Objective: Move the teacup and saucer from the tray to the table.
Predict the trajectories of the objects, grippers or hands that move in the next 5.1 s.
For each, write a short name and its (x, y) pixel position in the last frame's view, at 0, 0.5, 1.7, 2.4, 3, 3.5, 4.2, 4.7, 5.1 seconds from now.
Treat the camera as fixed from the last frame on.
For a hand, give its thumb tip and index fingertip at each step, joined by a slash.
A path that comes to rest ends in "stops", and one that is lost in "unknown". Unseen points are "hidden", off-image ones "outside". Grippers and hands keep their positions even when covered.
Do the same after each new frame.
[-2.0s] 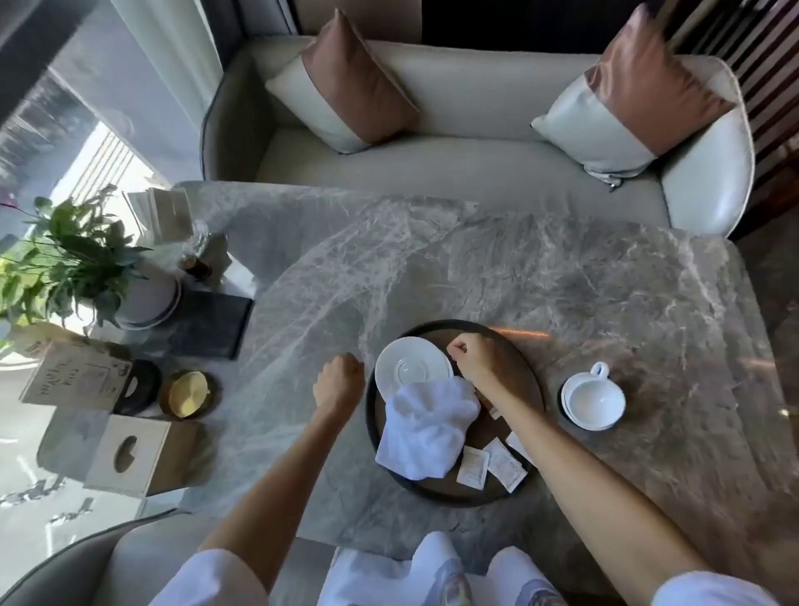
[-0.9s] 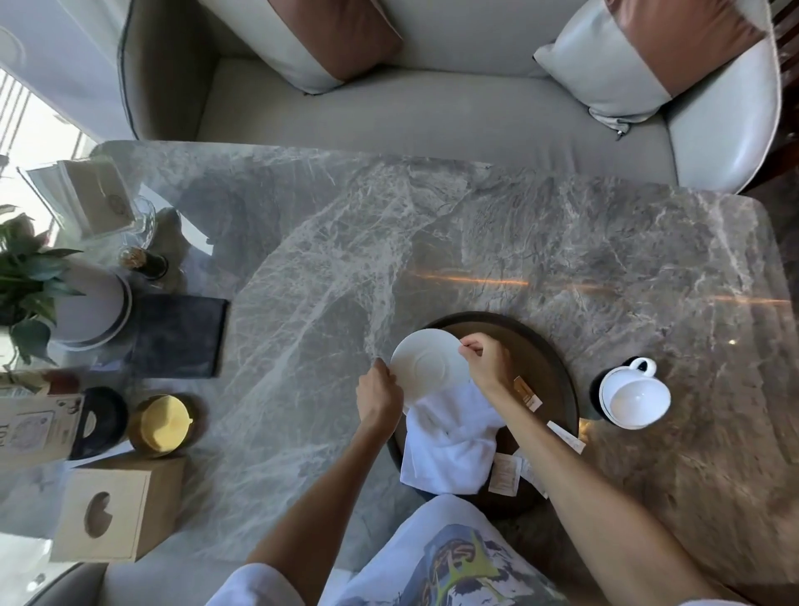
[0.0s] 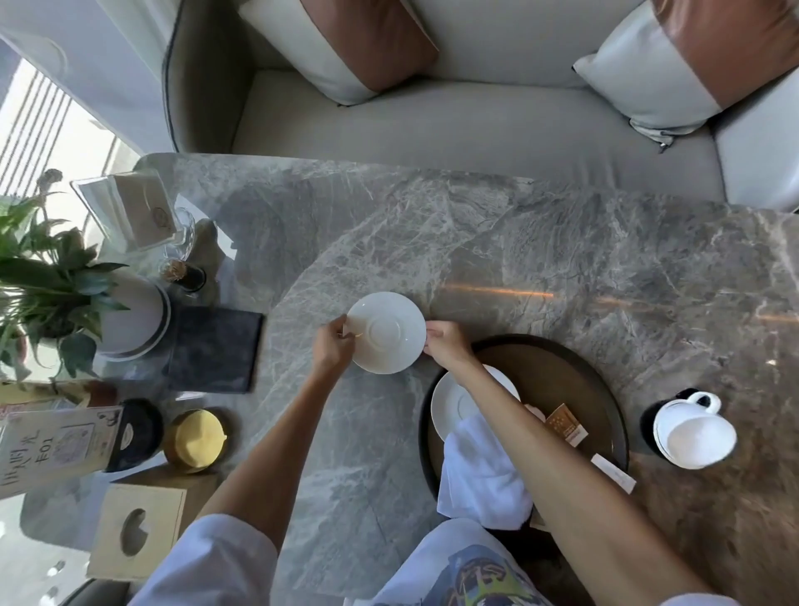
small white teacup: (699, 439) (699, 439) (697, 438) (618, 381) (395, 336) (389, 333) stops
left hand: (346, 340)/(356, 326) (353, 347)/(355, 333) (669, 433)/(659, 421) (584, 378)/(588, 403) (365, 359)/(376, 362) (363, 349)/(372, 366) (357, 345)/(362, 341) (362, 331)/(350, 319) (429, 406)/(430, 402)
right hand: (428, 342)/(419, 347) (434, 353)/(415, 347) (734, 458)/(715, 437) (646, 381)/(634, 392) (424, 345)/(407, 342) (421, 340)/(398, 326) (415, 350)/(399, 339) (428, 342)/(421, 329) (519, 388)/(511, 379)

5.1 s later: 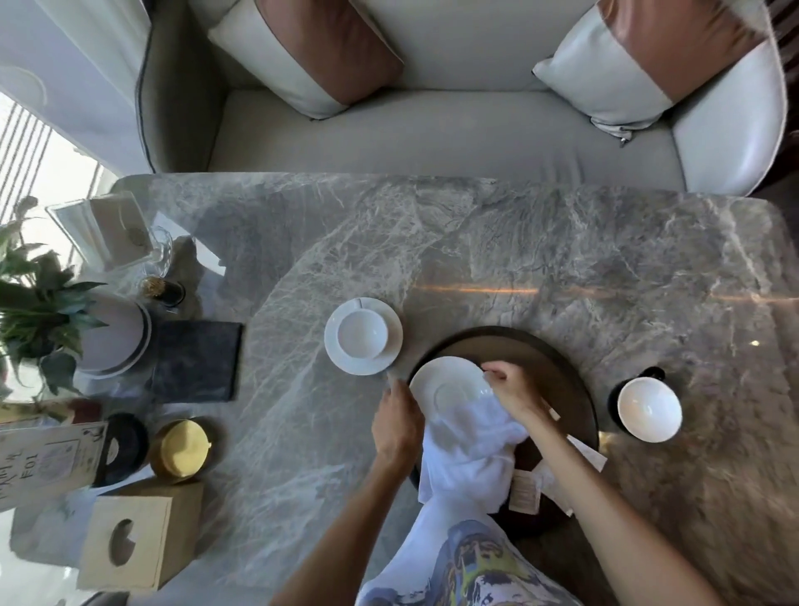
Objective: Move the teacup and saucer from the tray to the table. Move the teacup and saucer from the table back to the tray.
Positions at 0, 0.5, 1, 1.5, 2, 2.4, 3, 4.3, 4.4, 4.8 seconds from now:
large white saucer: (449, 392) (462, 396) (480, 354) (365, 438) (347, 435) stops
black teacup with white inside: (648, 409) (648, 409) (648, 409) (648, 409) (648, 409) (648, 409) (648, 409) (652, 407) (650, 407) (653, 380)
left hand: (403, 400)/(405, 396) (416, 414)/(423, 411) (433, 376)/(437, 361) (316, 452)/(322, 440) (301, 453)/(314, 441) (309, 457)/(324, 453) (301, 456)/(312, 458) (630, 401)/(620, 392) (627, 405)/(623, 396) (634, 382)/(619, 368)
right hand: (490, 378)/(484, 370) (504, 392)/(501, 383) (533, 356)/(525, 336) (413, 451)/(402, 436) (385, 464)/(374, 448) (395, 459)/(378, 438) (387, 454)/(372, 428) (673, 439)/(664, 423) (669, 434)/(662, 417) (682, 410)/(671, 383)

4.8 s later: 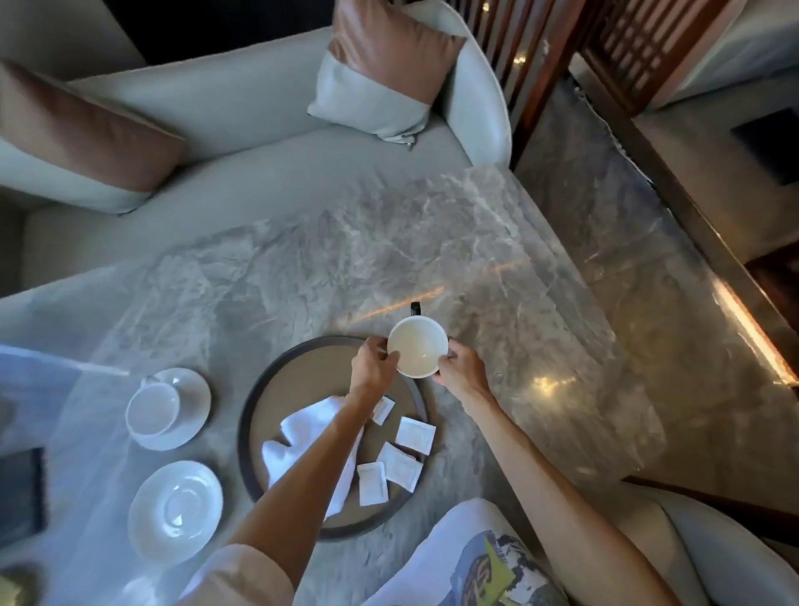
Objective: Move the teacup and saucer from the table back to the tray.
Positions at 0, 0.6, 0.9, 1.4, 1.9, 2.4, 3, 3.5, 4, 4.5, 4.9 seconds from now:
small white saucer: (172, 409) (172, 409) (172, 409) (172, 409) (172, 409) (172, 409) (172, 409) (169, 411) (182, 397) (279, 392) (299, 420)
small white teacup: (152, 409) (152, 409) (152, 409) (152, 409) (152, 409) (152, 409) (152, 409) (157, 410) (169, 396) (272, 388) (289, 413)
black teacup with white inside: (417, 346) (170, 489) (159, 520) stops
left hand: (394, 355)/(388, 347) (142, 522)/(141, 509) (120, 557)/(136, 522) (129, 556)/(134, 525) (123, 547)/(114, 525) (222, 457)/(228, 462) (89, 456)/(105, 453) (115, 438)/(122, 435) (128, 426)/(134, 418) (231, 422)/(233, 415) (256, 445)/(257, 439)
right hand: (443, 362)/(435, 342) (208, 491)/(195, 486) (191, 524)/(185, 512) (189, 525)/(183, 513) (191, 508)/(202, 502) (290, 417)/(291, 426) (201, 406)/(203, 417) (198, 395)/(201, 400) (212, 393)/(219, 385) (311, 387)/(314, 377) (328, 414)/(331, 406)

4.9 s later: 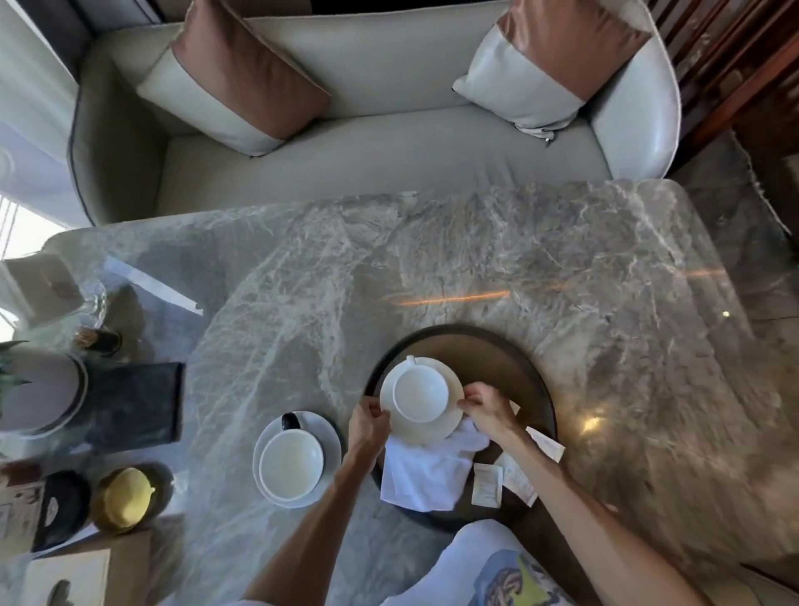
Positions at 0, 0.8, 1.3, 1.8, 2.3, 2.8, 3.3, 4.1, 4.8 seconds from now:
small white saucer: (422, 401) (413, 394) (416, 380) (415, 384) (412, 408) (420, 402) (412, 394) (417, 385) (421, 388)
small white teacup: (419, 392) (411, 389) (417, 377) (416, 380) (412, 407) (424, 400) (415, 394) (418, 381) (423, 386)
left hand: (384, 415)/(385, 409) (374, 411)/(373, 407) (377, 395)/(378, 390) (379, 396)/(378, 393) (377, 424)/(376, 420) (379, 412)/(380, 404) (376, 414)/(373, 409) (380, 397)/(375, 391) (385, 406)/(376, 399)
right hand: (459, 404)/(460, 397) (450, 397)/(451, 390) (453, 384)/(453, 378) (451, 389)/(452, 383) (448, 408)/(450, 405) (454, 411)/(457, 407) (448, 396)/(447, 389) (452, 386)/(451, 379) (458, 388)/(460, 384)

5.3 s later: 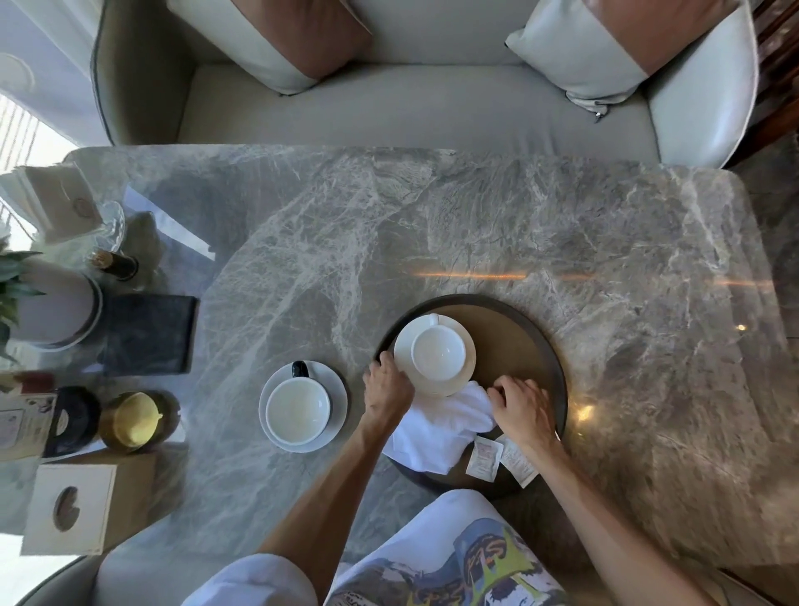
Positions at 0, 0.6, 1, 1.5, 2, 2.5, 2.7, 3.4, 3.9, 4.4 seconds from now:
large white saucer: (302, 406) (302, 406) (300, 407) (394, 366) (529, 366) (519, 371) stops
black teacup with white inside: (297, 410) (297, 410) (296, 410) (382, 383) (532, 370) (523, 378) (523, 375) (524, 376) (524, 372) (523, 368)
left hand: (394, 373)/(390, 363) (246, 403)/(249, 408) (256, 428)/(264, 419) (334, 401)/(350, 380) (491, 388)/(496, 380) (487, 386)/(488, 375) (488, 383)/(486, 363) (493, 387)/(488, 366) (495, 377)/(483, 364) (484, 381)/(480, 372)
right hand: (496, 388)/(498, 392) (338, 380)/(349, 367) (342, 403)/(339, 393) (441, 364)/(433, 359) (574, 365)/(560, 356) (561, 376)/(549, 368) (563, 375)/(551, 369) (566, 378)/(553, 374) (560, 383)/(549, 378) (556, 382)/(558, 379)

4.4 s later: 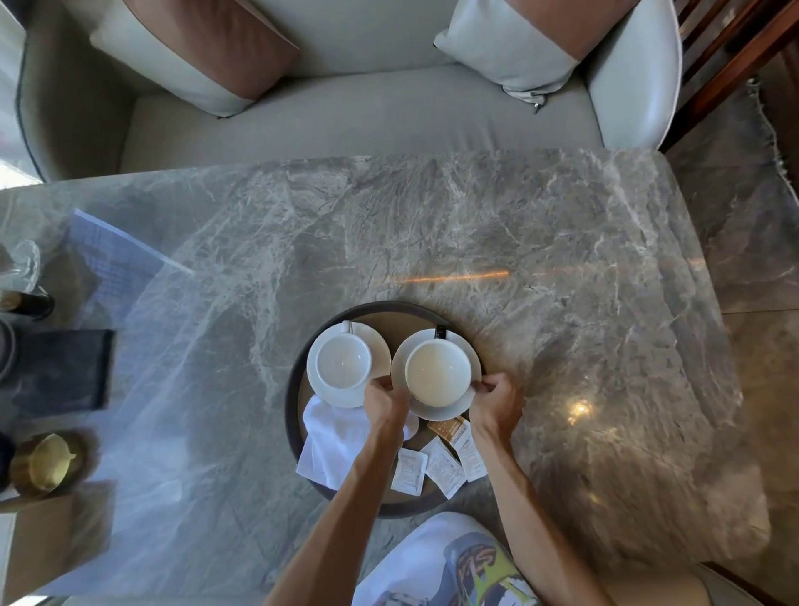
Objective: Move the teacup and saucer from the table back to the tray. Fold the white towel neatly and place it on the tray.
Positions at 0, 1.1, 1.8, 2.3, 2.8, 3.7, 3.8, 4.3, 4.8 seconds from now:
white towel: (338, 440) (338, 440) (338, 440) (338, 440) (349, 446) (304, 515) (277, 562) (448, 524) outside
left hand: (400, 390)/(400, 381) (413, 394)/(399, 378) (403, 399)/(398, 376) (309, 439)/(309, 446) (316, 448)/(314, 453) (297, 471)/(291, 453) (321, 483)/(319, 458) (291, 467)/(282, 460) (465, 447)/(351, 473)
right hand: (477, 384)/(479, 380) (478, 383)/(479, 380) (479, 381)/(478, 378) (409, 436)/(412, 447) (390, 440)/(393, 444) (354, 504)/(366, 479) (333, 527)/(357, 441) (495, 438)/(521, 488) (565, 393)/(572, 422)

